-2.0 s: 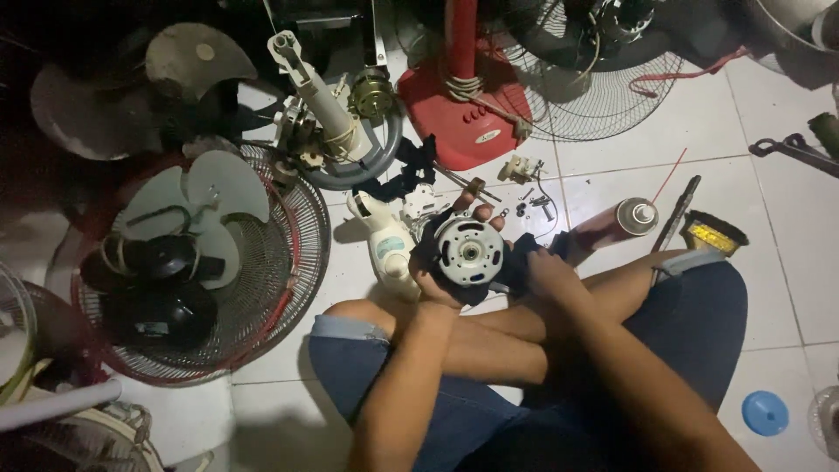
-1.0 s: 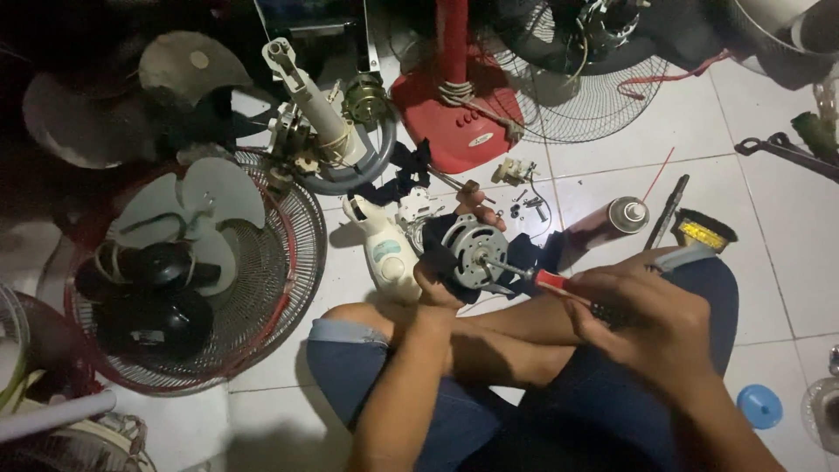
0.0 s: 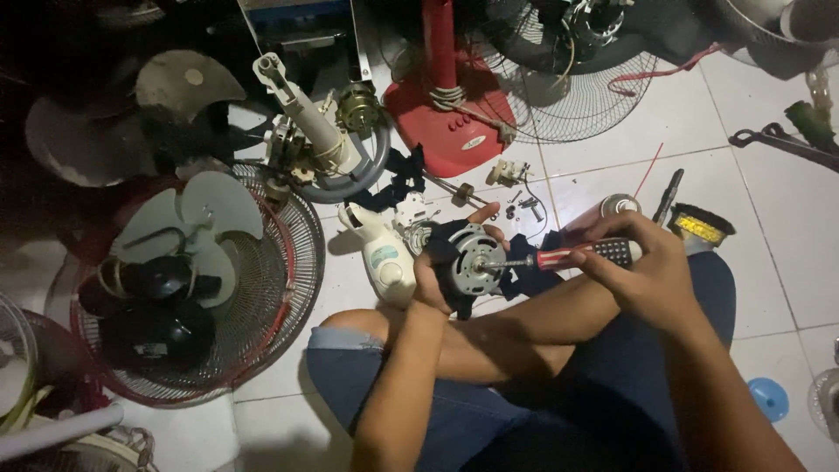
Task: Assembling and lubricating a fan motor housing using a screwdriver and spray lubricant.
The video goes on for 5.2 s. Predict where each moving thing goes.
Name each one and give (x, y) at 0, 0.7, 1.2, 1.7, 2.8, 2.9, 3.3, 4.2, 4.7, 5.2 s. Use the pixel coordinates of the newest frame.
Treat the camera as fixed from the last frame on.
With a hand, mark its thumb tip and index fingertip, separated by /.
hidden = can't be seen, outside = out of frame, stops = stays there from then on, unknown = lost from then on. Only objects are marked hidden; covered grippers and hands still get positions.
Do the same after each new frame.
round metal motor housing: (477, 264) (474, 260) (469, 252) (466, 250) hidden hidden hidden hidden hidden hidden
red-handled screwdriver: (564, 258) (610, 215) (514, 264) hidden (503, 277) stops
spray lubricant can with red straw: (608, 215) (608, 215) (608, 215) (608, 215) (537, 332) (535, 333) (525, 327) stops
left hand: (448, 244)/(495, 205) (440, 231)/(494, 208) (436, 239)/(474, 203) (433, 232)/(467, 204) unknown
right hand: (576, 263)/(590, 246) (627, 222)/(647, 214) (522, 272)/(526, 258) (529, 258)/(545, 232) (520, 358)/(541, 303) (517, 358)/(538, 302) (508, 349)/(524, 291) (504, 345)/(515, 292) stops

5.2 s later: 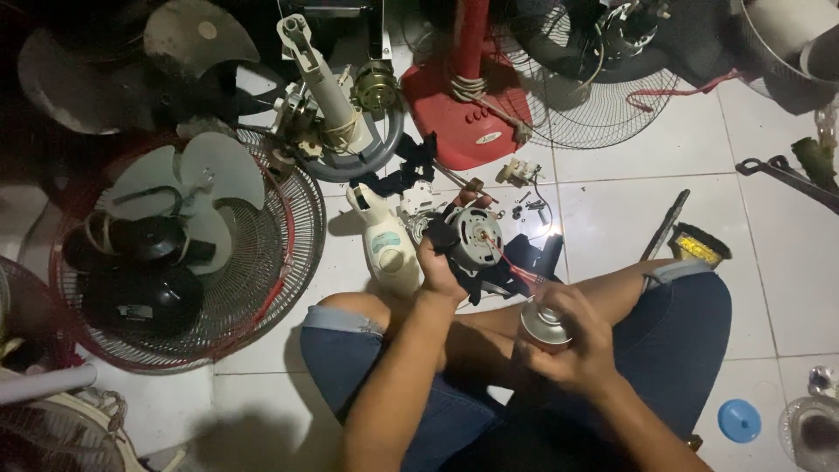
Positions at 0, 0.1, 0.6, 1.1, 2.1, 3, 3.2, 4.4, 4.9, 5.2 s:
round metal motor housing: hidden hidden hidden hidden (472, 242) (470, 251) (471, 252) (484, 255) stops
red-handled screwdriver: (527, 275) (527, 275) (527, 275) (527, 275) hidden hidden hidden (573, 291) (566, 282) (547, 295)
spray lubricant can with red straw: (547, 326) (546, 328) (547, 335) (548, 336) (641, 227) (623, 225) stops
right hand: (521, 345)/(539, 294) (521, 345)/(540, 294) (523, 361)/(540, 306) (521, 360)/(539, 308) (606, 227)/(672, 186) (553, 251)/(565, 237) (523, 273)/(522, 256) (588, 314)/(595, 282) (580, 308)/(589, 274) (558, 337)/(556, 296)

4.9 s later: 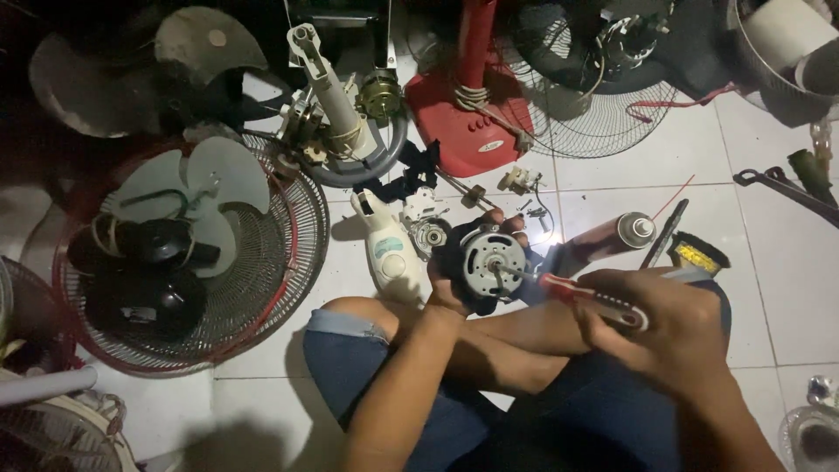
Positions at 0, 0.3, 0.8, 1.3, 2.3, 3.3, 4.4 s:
round metal motor housing: (493, 264) (490, 263) (482, 256) (493, 260) (504, 264) (523, 272) (515, 272)
red-handled screwdriver: (568, 290) (549, 302) (527, 316) (549, 290) (536, 300) (535, 323) (557, 245)
dark cloth rag: (451, 260) (449, 259) (443, 253) (454, 255) (468, 255) (486, 259) (483, 261)
left hand: (436, 244)/(491, 210) (434, 242)/(491, 210) (433, 240)/(494, 210) (435, 239)/(499, 209) (453, 245)/(513, 209) (471, 270)/(538, 225) (499, 252)/(533, 223)
right hand: (582, 315)/(590, 281) (561, 343)/(558, 303) (523, 352)/(528, 322) (544, 308)/(552, 274) (528, 314)/(530, 278) (514, 319)/(528, 303) (524, 236)/(535, 234)

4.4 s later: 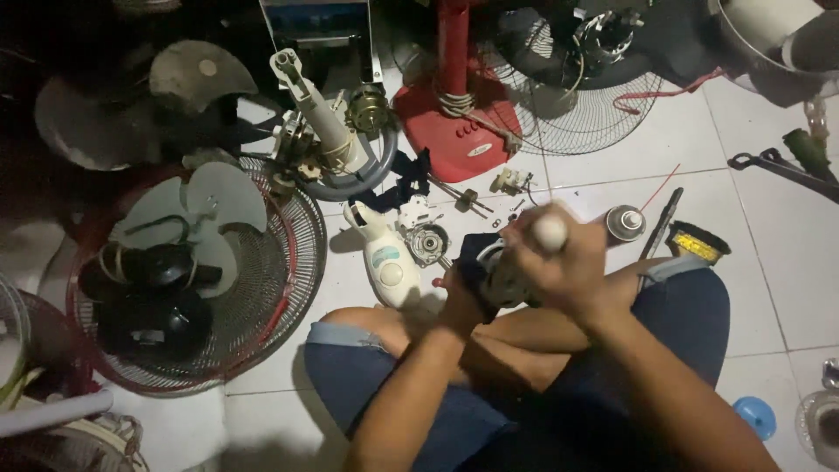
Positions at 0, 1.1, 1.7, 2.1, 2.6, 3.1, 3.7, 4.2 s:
round metal motor housing: (502, 273) (487, 264) (481, 259) (491, 263) (482, 262) (497, 272) (500, 269) (488, 270)
red-handled screwdriver: (535, 244) (536, 287) (525, 310) (533, 314) (541, 300) (536, 304) (528, 330) (563, 262)
dark cloth rag: (471, 264) (450, 257) (443, 255) (453, 258) (444, 257) (459, 266) (461, 261) (447, 261)
left hand: (483, 254)/(518, 223) (433, 272)/(497, 207) (436, 252)/(483, 203) (453, 274)/(495, 209) (444, 256)/(483, 205) (435, 278)/(506, 218) (440, 282)/(503, 214) (432, 275)/(492, 213)
right hand: (499, 236)/(511, 234) (508, 293)/(520, 278) (514, 326)/(523, 309) (508, 335)/(514, 322) (535, 320)/(546, 304) (507, 326)/(515, 322) (510, 356)/(511, 349) (553, 265)/(549, 279)

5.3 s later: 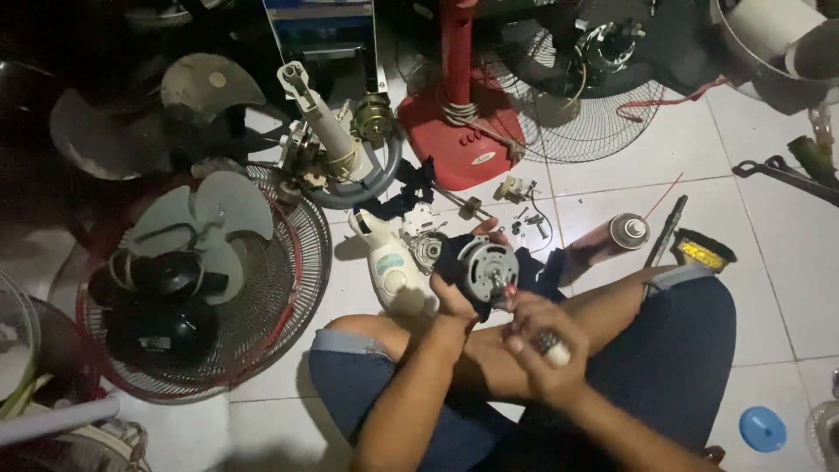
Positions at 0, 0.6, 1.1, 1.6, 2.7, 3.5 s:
red-handled screwdriver: (528, 321) (543, 262) (517, 333) (518, 306) (522, 340) (523, 334)
left hand: (452, 254)/(490, 220) (478, 286)/(495, 224) (438, 270)/(481, 222) (463, 293)/(489, 229) (456, 293)/(493, 229) (444, 283)/(486, 223)
right hand: (517, 334)/(527, 332) (523, 264)/(532, 277) (504, 361)/(512, 360) (486, 313)/(502, 318) (492, 341)/(502, 339) (501, 343)/(521, 349)

